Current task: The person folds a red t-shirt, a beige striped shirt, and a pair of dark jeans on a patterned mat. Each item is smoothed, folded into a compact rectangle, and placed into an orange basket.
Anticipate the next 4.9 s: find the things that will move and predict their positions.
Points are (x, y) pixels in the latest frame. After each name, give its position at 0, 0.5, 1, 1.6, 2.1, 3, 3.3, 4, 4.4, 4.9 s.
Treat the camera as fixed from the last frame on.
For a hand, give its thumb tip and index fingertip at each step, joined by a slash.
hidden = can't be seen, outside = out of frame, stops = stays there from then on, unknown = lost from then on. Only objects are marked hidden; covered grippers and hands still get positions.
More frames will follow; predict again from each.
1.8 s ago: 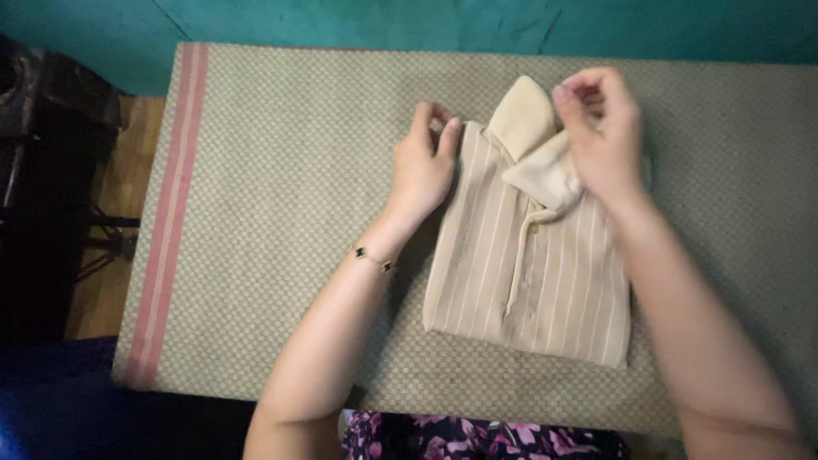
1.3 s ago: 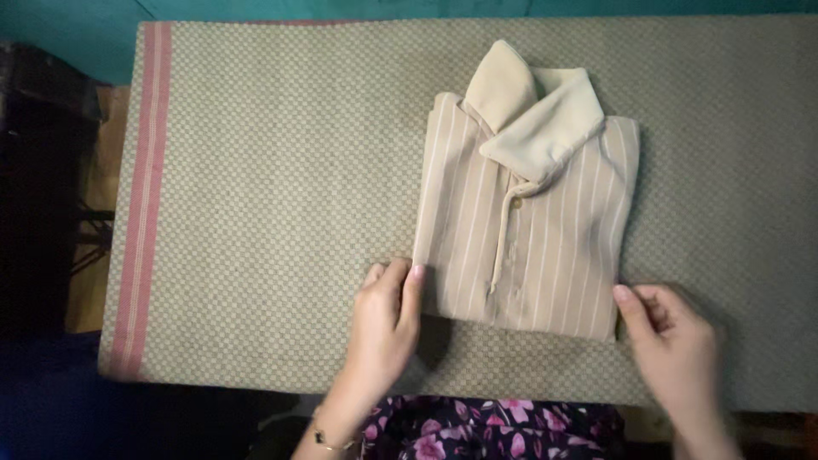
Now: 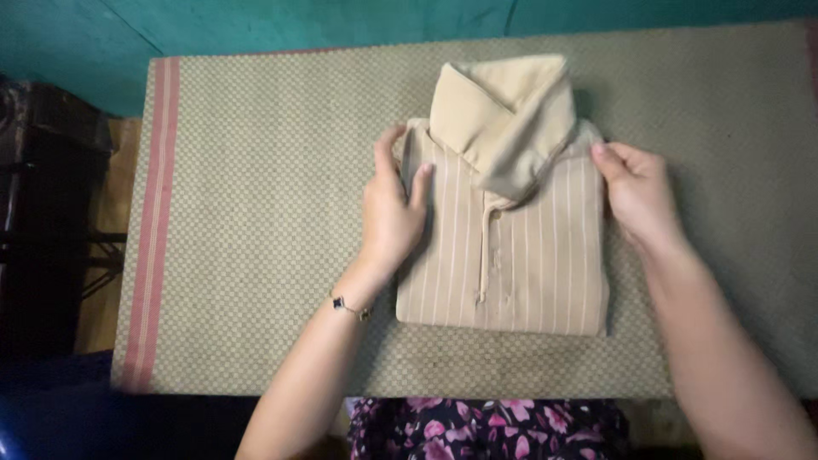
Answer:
beige striped collared shirt: (502, 211) (506, 218) (506, 212) (507, 212) (506, 202) (516, 197) (502, 213) (500, 199) (499, 202) (496, 210)
left hand: (422, 166)/(396, 127) (415, 153)/(380, 113) (415, 147)/(386, 118) (401, 311)/(384, 271) (411, 315)/(377, 276) (431, 128)/(424, 129) (422, 146)/(403, 130) (454, 180)/(414, 135) (436, 178)/(397, 178) (430, 191)/(424, 202)
right hand: (605, 144)/(587, 153) (609, 146)/(602, 144) (571, 155)/(591, 113) (602, 290)/(631, 244) (593, 296)/(620, 255) (614, 141)/(611, 146) (603, 155)/(619, 130) (558, 205)/(623, 147) (565, 200)/(564, 195) (560, 205)/(553, 197)

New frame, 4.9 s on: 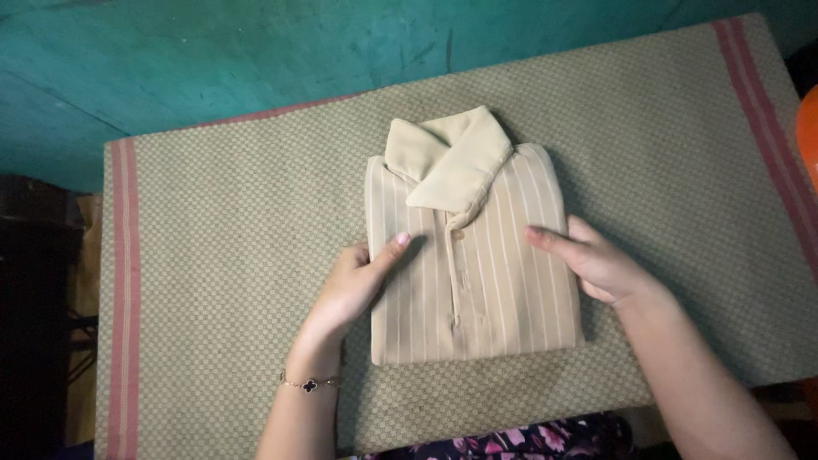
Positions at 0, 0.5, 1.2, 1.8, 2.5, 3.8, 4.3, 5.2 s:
beige striped collared shirt: (470, 245) (526, 232) outside outside outside hidden hidden hidden
dark gray graphic t-shirt: hidden hidden hidden hidden hidden outside outside (369, 319)
left hand: (402, 237)/(402, 245) (463, 229)/(461, 202) outside outside (480, 236)/(467, 194) (136, 444)/outside outside (279, 367)/(232, 371)
right hand: (533, 231)/(529, 220) (588, 246)/(594, 205) outside outside outside/(762, 152) (428, 205)/(422, 195) (448, 177)/(434, 176) (480, 169)/(445, 181)

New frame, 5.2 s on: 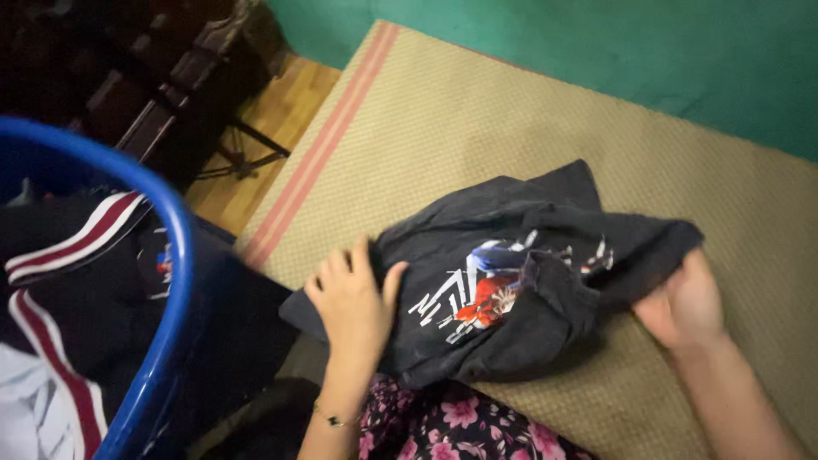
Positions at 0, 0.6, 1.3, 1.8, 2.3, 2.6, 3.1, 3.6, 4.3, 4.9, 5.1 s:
dark gray graphic t-shirt: (498, 281) (688, 227) (619, 318) (640, 180) (612, 321) (604, 337) (622, 328) (536, 360) (628, 286) (657, 268) (659, 268)
left hand: (404, 264)/(370, 239) (578, 301)/(582, 275) (530, 262)/(495, 220) (474, 116)/(438, 101) (431, 231)/(413, 204) (488, 205)/(471, 168) (478, 199)/(466, 187) (380, 158)/(380, 142) (429, 303)/(429, 262) (525, 238)/(522, 189) (523, 246)/(542, 204)
right hand: (689, 232)/(633, 220) (786, 256)/(816, 175) (625, 361)/(628, 319) outside unknown

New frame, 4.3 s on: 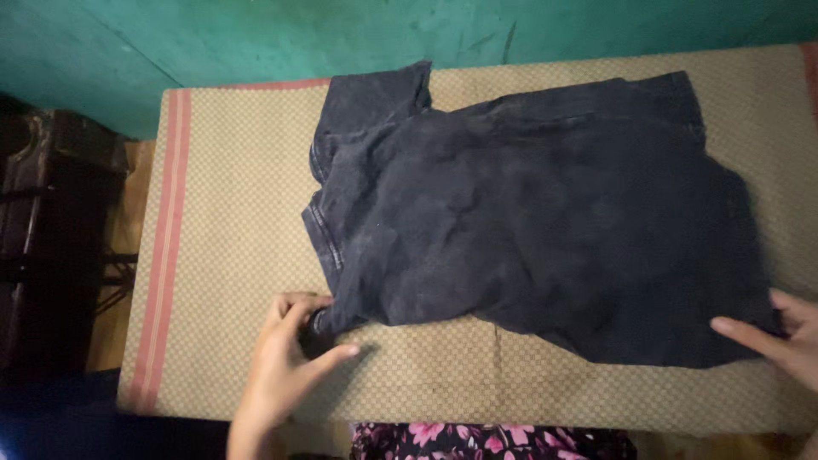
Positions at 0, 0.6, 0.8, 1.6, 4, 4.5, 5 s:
dark gray graphic t-shirt: (537, 217) (540, 196) (544, 193) (525, 236) (497, 228) (491, 232) (496, 240)
left hand: (347, 344)/(330, 304) (401, 238)/(376, 194) (412, 241)/(407, 194) (296, 395)/(292, 347) (277, 314)/(278, 322) (293, 391)/(261, 337) (350, 343)/(337, 296)
right hand: (719, 316)/(731, 310) (718, 251)/(718, 236) (684, 255)/(689, 237) (729, 295)/(740, 296) unknown

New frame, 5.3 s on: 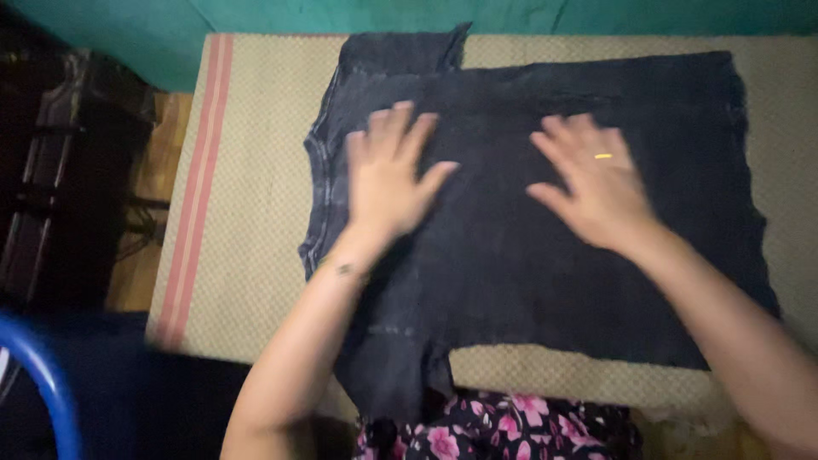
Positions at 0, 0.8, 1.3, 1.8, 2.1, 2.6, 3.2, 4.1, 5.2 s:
left hand: (451, 174)/(436, 126) (421, 137)/(408, 87) (505, 197)/(505, 138) (484, 241)/(483, 182) (496, 287)/(483, 220) (465, 357)/(465, 321) (475, 343)/(477, 316) (503, 171)/(496, 116) (467, 186)/(440, 116)
right hand: (542, 188)/(548, 135) (654, 90)/(675, 47) (490, 204)/(501, 142) (598, 225)/(638, 172) (574, 272)/(612, 217) (553, 319)/(562, 266) (502, 312)/(503, 246) (487, 192)/(498, 134) (620, 152)/(674, 102)

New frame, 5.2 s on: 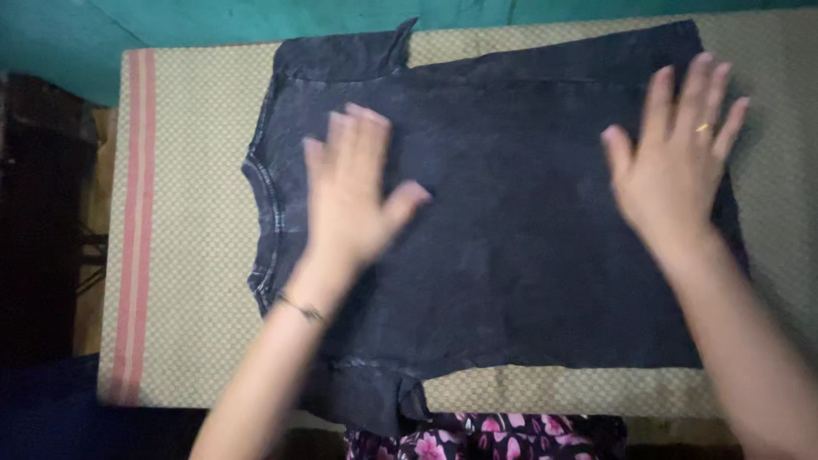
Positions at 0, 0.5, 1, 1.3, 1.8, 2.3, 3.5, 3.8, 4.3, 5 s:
dark gray graphic t-shirt: (492, 217) (492, 217) (492, 217) (492, 217) (506, 208) (511, 209) (501, 171) stops
left hand: (429, 202)/(391, 128) (366, 241)/(325, 186) (478, 373)/(473, 323) (477, 360)/(479, 334) (486, 357)/(471, 315) (367, 409)/(362, 369) (291, 231)/(282, 235) (291, 241)/(278, 251) (286, 246)/(273, 258) (282, 251)/(261, 248)
right hand: (590, 145)/(643, 84) (570, 260)/(588, 197) (496, 370)/(497, 291) (491, 358)/(479, 313) (570, 323)/(553, 299) (690, 320)/(669, 304) (732, 189)/(722, 166) (744, 190)/(748, 183) (761, 192)/(765, 189) (762, 197)/(757, 206)

